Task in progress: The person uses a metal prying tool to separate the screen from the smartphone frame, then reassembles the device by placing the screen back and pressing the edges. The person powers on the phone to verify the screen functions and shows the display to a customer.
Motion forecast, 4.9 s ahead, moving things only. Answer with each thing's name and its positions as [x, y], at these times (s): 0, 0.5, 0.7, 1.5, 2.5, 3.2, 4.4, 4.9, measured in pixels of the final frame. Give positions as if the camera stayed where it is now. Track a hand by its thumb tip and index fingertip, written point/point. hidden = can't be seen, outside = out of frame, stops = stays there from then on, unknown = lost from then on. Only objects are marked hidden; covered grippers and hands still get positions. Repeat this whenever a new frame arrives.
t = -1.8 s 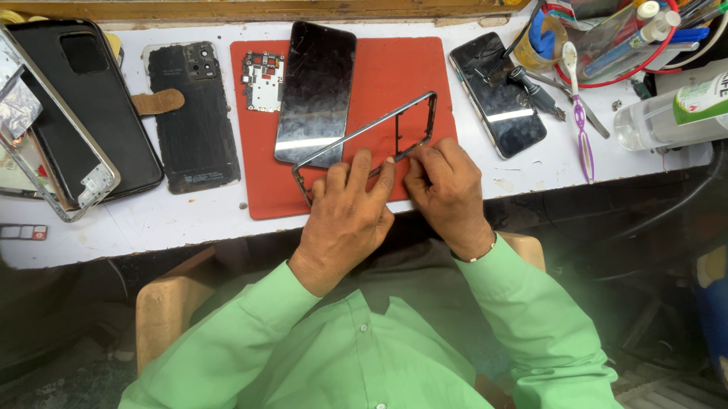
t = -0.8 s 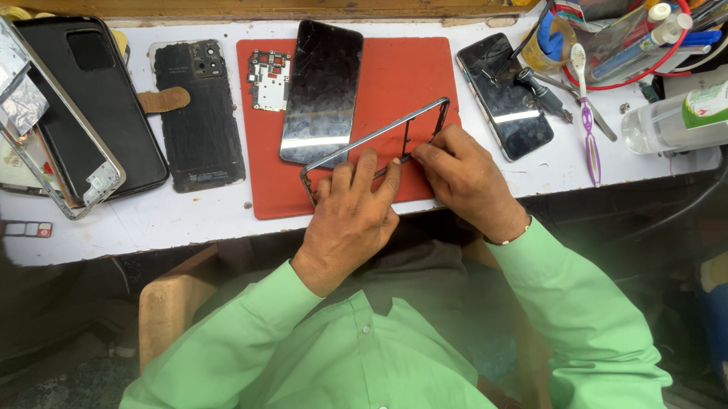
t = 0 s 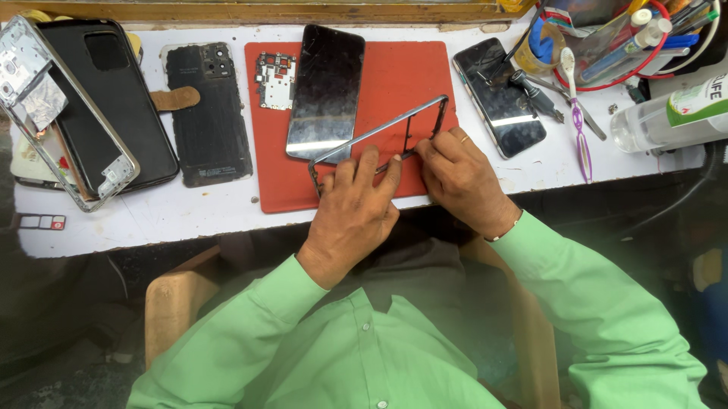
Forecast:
dark hollow phone frame: [379, 148] [382, 148] [383, 150] [386, 154] [384, 158] [423, 149] [425, 316] [587, 315]
opened smartphone with black screen and exposed battery: [325, 93] [325, 93] [325, 93] [325, 93] [325, 93] [325, 93] [325, 93] [340, 101]
left hand: [383, 200]/[393, 159] [385, 199]/[395, 156] [384, 199]/[395, 156] [387, 201]/[395, 158] [385, 207]/[396, 163] [386, 190]/[395, 178] [374, 302]/[365, 316] [397, 175]/[336, 147]
right hand: [429, 157]/[421, 145] [429, 158]/[423, 149] [431, 152]/[430, 145] [421, 161]/[423, 160] [439, 163]/[441, 157] [488, 136]/[504, 127] [449, 404]/[440, 281] outside/[549, 284]

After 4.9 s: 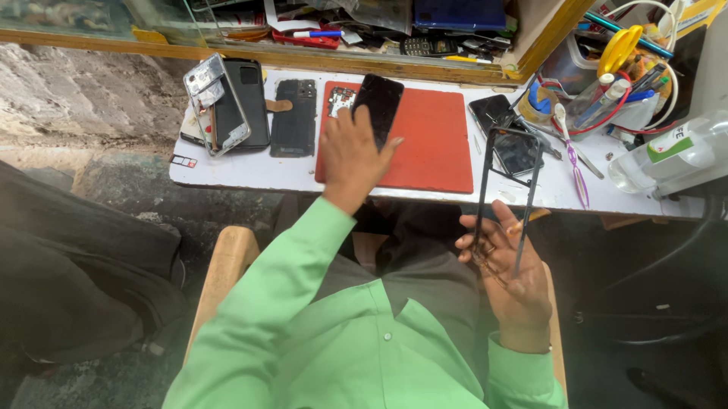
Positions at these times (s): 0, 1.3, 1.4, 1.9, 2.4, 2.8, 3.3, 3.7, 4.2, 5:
dark hollow phone frame: [507, 202] [442, 114] [441, 110] [441, 110] [441, 110] [437, 107] [439, 103] [428, 114] [408, 124] [422, 128]
opened smartphone with black screen and exposed battery: [374, 114] [373, 141] [376, 142] [386, 147] stops
left hand: [399, 142]/[360, 115] [359, 142]/[374, 130] [365, 145]/[377, 129] [383, 171]/[394, 173] [345, 170]/[340, 127] [350, 170]/[342, 124] [347, 170]/[338, 127] [342, 123]/[344, 114] [358, 123]/[366, 120] [366, 128]/[373, 119]
right hand: [511, 281]/[497, 206] [442, 149]/[470, 103] [435, 141]/[463, 104] [408, 171]/[410, 112] [410, 176]/[402, 124] [436, 138]/[443, 122] [454, 126]/[456, 125] [458, 147]/[460, 142] [428, 168]/[427, 162] [421, 144]/[422, 137]

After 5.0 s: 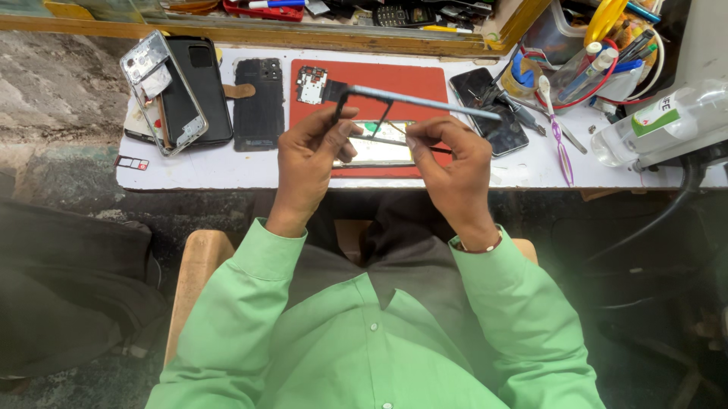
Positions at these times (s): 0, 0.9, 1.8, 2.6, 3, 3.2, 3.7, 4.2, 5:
dark hollow phone frame: [412, 123] [391, 135] [367, 127] [363, 120] [364, 121] [367, 120] [365, 119] [365, 118] [365, 124]
left hand: [349, 124]/[355, 112] [341, 145]/[347, 138] [321, 119]/[333, 128] [319, 139]/[326, 136] [322, 137]/[327, 140] [323, 138]/[330, 139] [318, 150]/[313, 151] [337, 171]/[330, 151] [338, 172]/[335, 150]
right hand: [412, 140]/[412, 132] [394, 149]/[392, 141] [373, 157]/[374, 147] [361, 155]/[363, 138] [360, 157]/[369, 143] [364, 153]/[368, 144] [358, 153]/[363, 144] stops

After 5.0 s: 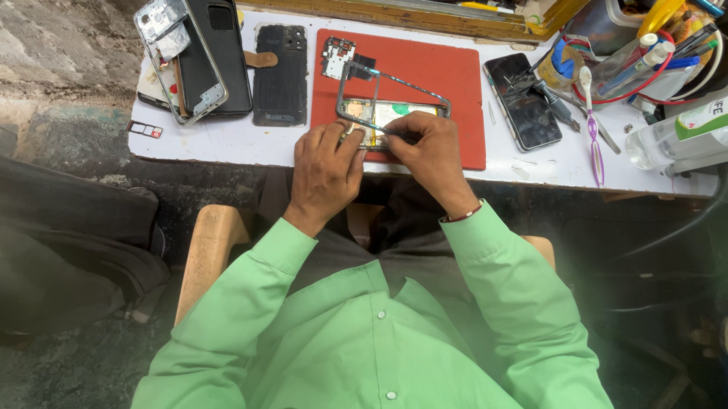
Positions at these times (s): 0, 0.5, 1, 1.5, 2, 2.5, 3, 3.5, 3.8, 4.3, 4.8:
dark hollow phone frame: [394, 105] [392, 105] [400, 95] [436, 58] stops
thin metal prying blade: [491, 114] [491, 114] [491, 114] [491, 114] [491, 114] [491, 131] [490, 150] [490, 169] [450, 154] [370, 124] [365, 124]
left hand: [362, 154]/[361, 131] [359, 157]/[366, 139] [360, 155]/[360, 119] [361, 149]/[354, 98] [377, 151]/[368, 109] [366, 138]/[369, 121] [363, 136]/[365, 119] stops
right hand: [388, 136]/[388, 130] [391, 137]/[389, 129] [395, 121]/[400, 115] [435, 73]/[449, 54] [423, 130]/[417, 116] [532, 121]/[538, 114] [493, 157]/[489, 128] [503, 178]/[496, 172] [437, 149]/[436, 138] [383, 123]/[381, 115] [373, 128]/[372, 121]

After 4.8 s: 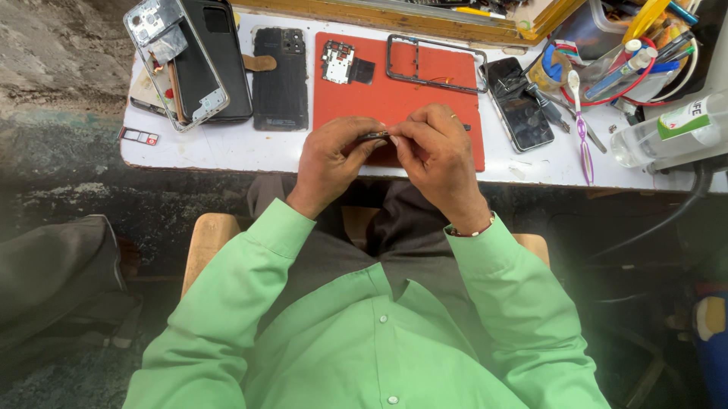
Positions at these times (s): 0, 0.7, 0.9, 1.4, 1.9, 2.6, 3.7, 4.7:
purple and white toothbrush: [581, 127] [581, 127] [581, 127] [581, 127] [579, 126] [453, 144] [463, 141] [450, 137]
right hand: [394, 137]/[395, 130] [393, 136]/[393, 129] [393, 136]/[391, 128] [490, 121]/[494, 119] [573, 139]/[588, 128] [489, 155]/[465, 135] [493, 151]/[469, 132] [482, 156]/[462, 137]

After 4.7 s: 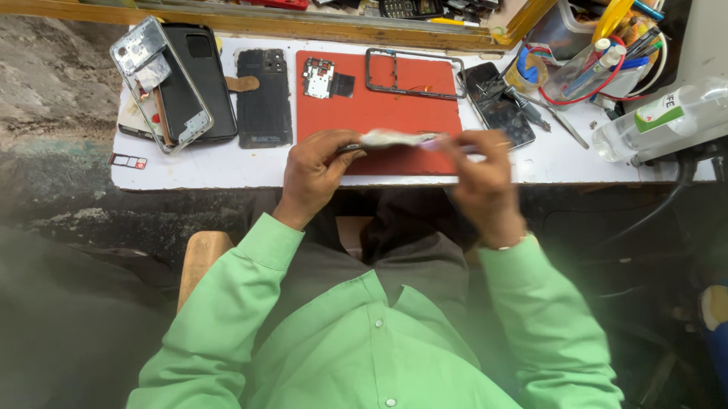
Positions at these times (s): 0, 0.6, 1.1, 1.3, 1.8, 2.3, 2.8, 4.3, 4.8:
dark hollow phone frame: [415, 74] [415, 74] [415, 74] [418, 72] [423, 72] [406, 123] [399, 137] [385, 137] [383, 137]
purple and white toothbrush: [428, 143] [550, 112] [561, 125] stops
left hand: [358, 154]/[358, 138] [358, 162]/[366, 144] [362, 179]/[364, 165] [366, 181]/[365, 154] [371, 165]/[349, 113] [360, 125]/[367, 128] [367, 136]/[365, 145] [365, 180]/[358, 160] [368, 180]/[365, 160]
right hand: [461, 159]/[439, 142] [552, 129]/[556, 121] [441, 125]/[444, 84] [434, 108]/[437, 77] [440, 95]/[435, 75] [418, 164]/[420, 122] [394, 159]/[393, 153] [388, 149]/[386, 145] [387, 151]/[385, 146]

